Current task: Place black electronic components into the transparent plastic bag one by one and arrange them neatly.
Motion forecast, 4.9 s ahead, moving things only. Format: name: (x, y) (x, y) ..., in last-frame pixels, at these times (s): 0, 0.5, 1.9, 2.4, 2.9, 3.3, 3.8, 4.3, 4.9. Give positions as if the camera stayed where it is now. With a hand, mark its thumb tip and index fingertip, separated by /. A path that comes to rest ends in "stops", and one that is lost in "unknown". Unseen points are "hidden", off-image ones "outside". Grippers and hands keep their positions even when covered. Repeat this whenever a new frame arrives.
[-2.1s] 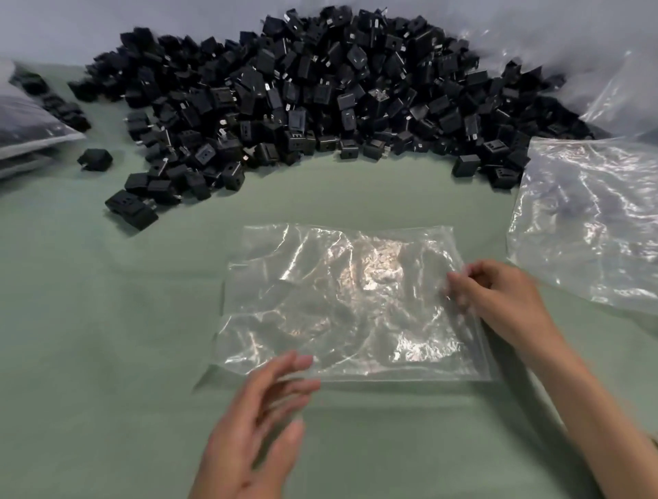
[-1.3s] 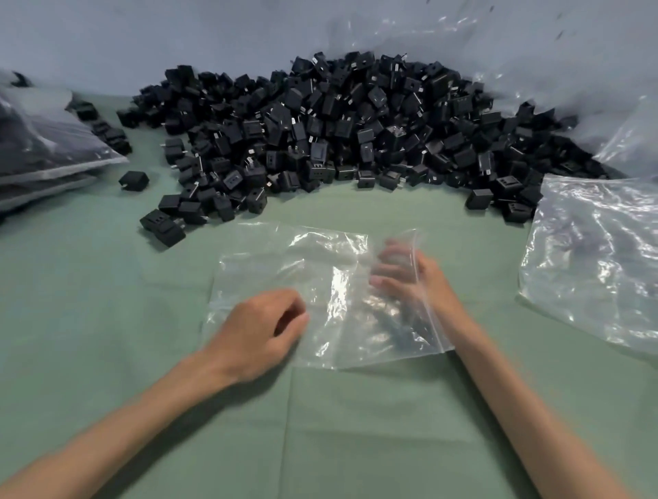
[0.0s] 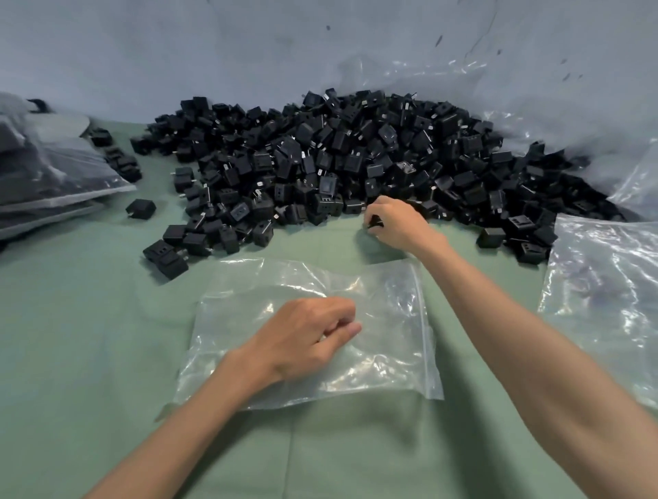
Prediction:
transparent zip bag: (311, 331) (337, 340) (315, 346) (341, 370) (361, 384) (362, 381) (372, 395) (348, 339) (340, 321)
black plug adapter: (375, 219) (430, 351) hidden hidden (267, 413) (260, 417) (219, 413) (218, 375) (224, 360)
left hand: (359, 320)/(339, 328) (384, 330)/(368, 336) (429, 382)/(433, 374) (479, 392)/(503, 420) (336, 354)/(331, 301) (270, 343)/(246, 284) (267, 391)/(268, 306) (244, 330)/(220, 267) (257, 361)/(241, 345)
right hand: (372, 226)/(368, 222) (418, 349)/(408, 331) unknown

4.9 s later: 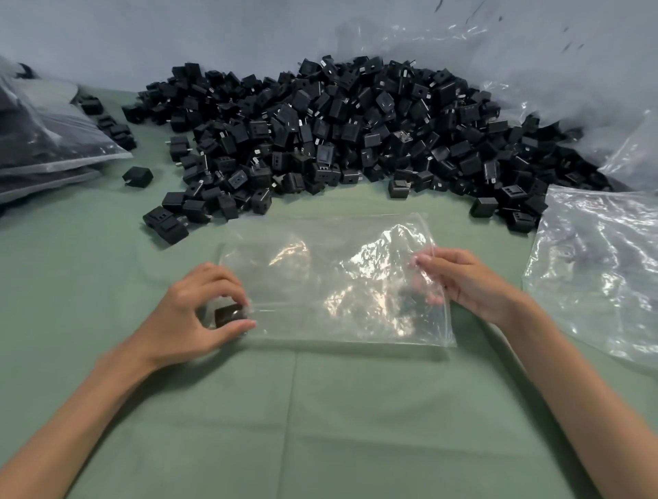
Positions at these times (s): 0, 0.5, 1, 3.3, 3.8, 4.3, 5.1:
transparent zip bag: (337, 281) (331, 284) (332, 287) (304, 293) (357, 314) (370, 325) (372, 332)
black plug adapter: (228, 315) (226, 315) (223, 318) (240, 343) stops
black plug adapter: (399, 188) (398, 189) (424, 210) hidden hidden (286, 314) (241, 327)
left hand: (259, 315)/(243, 303) (255, 314)/(245, 307) (255, 314)/(244, 311) (401, 307)/(406, 302) (457, 320)/(464, 320) (300, 271)/(302, 253) (261, 269)/(254, 261)
right hand: (420, 261)/(405, 267) (412, 203)/(398, 185) (420, 211)/(414, 196) unknown

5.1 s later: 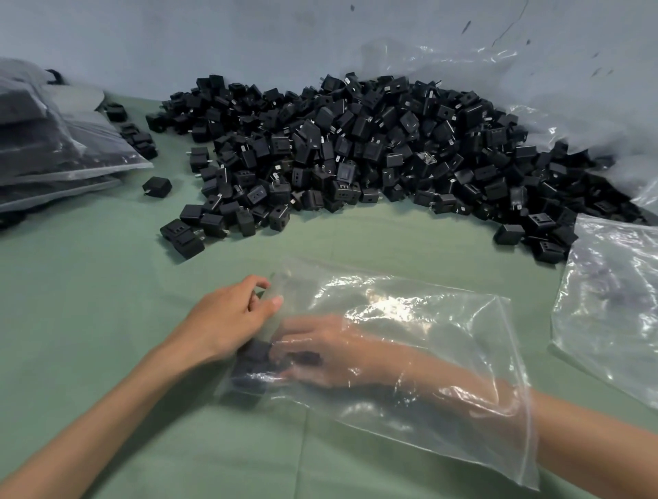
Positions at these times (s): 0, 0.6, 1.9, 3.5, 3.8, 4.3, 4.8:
transparent zip bag: (391, 365) (391, 366) (358, 332) (359, 331) (357, 330) (349, 328) (358, 332)
black plug adapter: (248, 377) (245, 381) (229, 356) (227, 364) stops
black plug adapter: (255, 355) hidden (242, 338) (238, 351) stops
black plug adapter: (508, 235) (508, 235) (351, 330) hidden hidden hidden hidden
black plug adapter: (279, 217) (279, 217) (279, 217) (279, 217) (279, 217) (277, 219) (458, 254)
left hand: (278, 291)/(270, 280) (278, 296)/(270, 277) (254, 273)/(255, 253) (253, 281)/(250, 255) stops
right hand: (276, 357)/(272, 348) (338, 342)/(327, 335) (349, 338)/(334, 305) (334, 328)/(310, 322) (483, 263)/(475, 273) (290, 214)/(268, 196) (448, 251)/(445, 253)

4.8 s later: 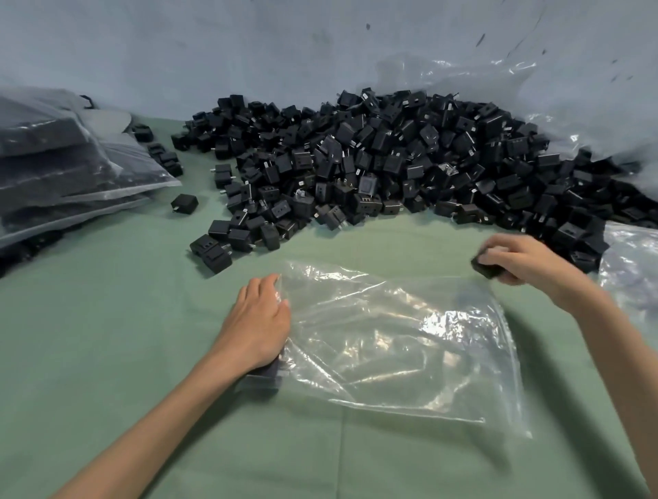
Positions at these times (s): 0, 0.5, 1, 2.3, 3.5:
black plug adapter: (487, 265) (538, 358) (367, 313) (297, 308) hidden
left hand: (281, 293)/(274, 267) (285, 290)/(274, 266) (291, 288)/(277, 269) (285, 279)/(291, 303) (282, 286)/(280, 279)
right hand: (475, 262)/(472, 264) (509, 366)/(505, 357) (356, 325)/(346, 302) (293, 309)/(288, 295) (363, 330)/(332, 317)

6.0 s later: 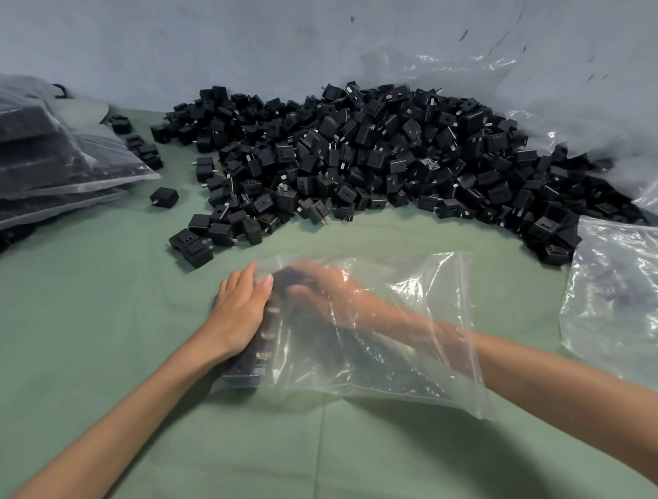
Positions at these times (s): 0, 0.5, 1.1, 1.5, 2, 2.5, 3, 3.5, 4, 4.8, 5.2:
black plug adapter: (253, 345) (252, 346) (250, 348) (251, 345) (251, 348) (252, 345) (251, 345) (250, 345) (250, 346) (243, 347) (239, 346)
black plug adapter: hidden hidden hidden hidden hidden hidden hidden (259, 324) (258, 325) (248, 330) (245, 329)
black plug adapter: (287, 279) (276, 291) (268, 300) (263, 305) (264, 309) (264, 306) (263, 306) (265, 307) (266, 307) hidden hidden
black plug adapter: (347, 194) (347, 194) (347, 194) (347, 194) (343, 199) (480, 252) (387, 299) (314, 296) (291, 278) (268, 281) (265, 286)
left hand: (266, 275)/(256, 259) (267, 274)/(260, 258) (266, 276)/(257, 252) (260, 275)/(251, 254) (259, 276)/(250, 256) (258, 276)/(250, 256) (259, 277)/(253, 256) (260, 277)/(256, 255) (262, 276)/(262, 258) (257, 269)/(250, 249) (252, 266)/(252, 248)
right hand: (288, 287)/(279, 270) (274, 292)/(266, 290) (301, 311)/(283, 277) (475, 285)/(456, 293) (343, 218)/(342, 205) (456, 238)/(464, 227) (372, 323)/(364, 298) (295, 307)/(292, 292) (285, 280)/(280, 274) (289, 285)/(279, 261) unknown

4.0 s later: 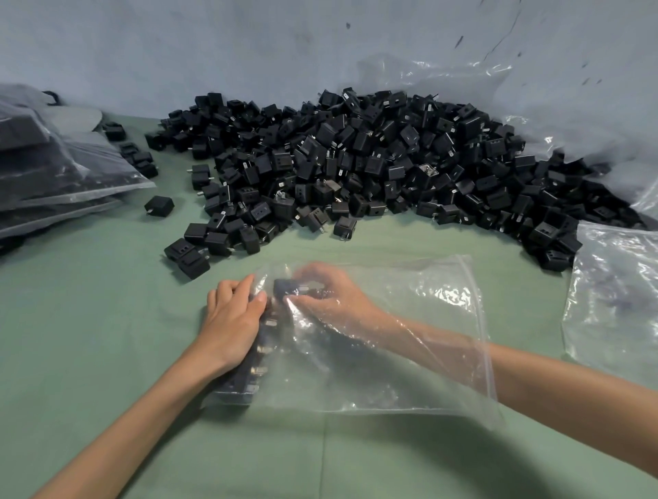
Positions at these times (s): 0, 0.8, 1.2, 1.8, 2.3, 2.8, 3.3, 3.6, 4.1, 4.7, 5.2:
black plug adapter: (232, 396) (230, 396) (229, 396) (236, 406) stops
black plug adapter: (257, 336) (246, 342) (243, 341) (250, 349) stops
black plug adapter: (290, 289) (267, 292) (264, 297) (260, 304) (260, 305) (263, 304) stops
black plug adapter: (344, 227) (344, 227) (344, 227) (344, 227) (345, 231) (497, 289) (297, 301) (286, 298) (293, 288) (276, 283) (275, 283)
left hand: (260, 287)/(260, 268) (255, 279)/(247, 258) (250, 277)/(249, 257) (255, 276)/(249, 245) (254, 277)/(245, 245) (255, 278)/(245, 245) (256, 278)/(255, 252) (257, 278)/(259, 255) (254, 276)/(260, 255) (259, 280)/(251, 251) (261, 281)/(258, 252)
right hand: (285, 291)/(279, 284) (288, 296)/(277, 271) unknown

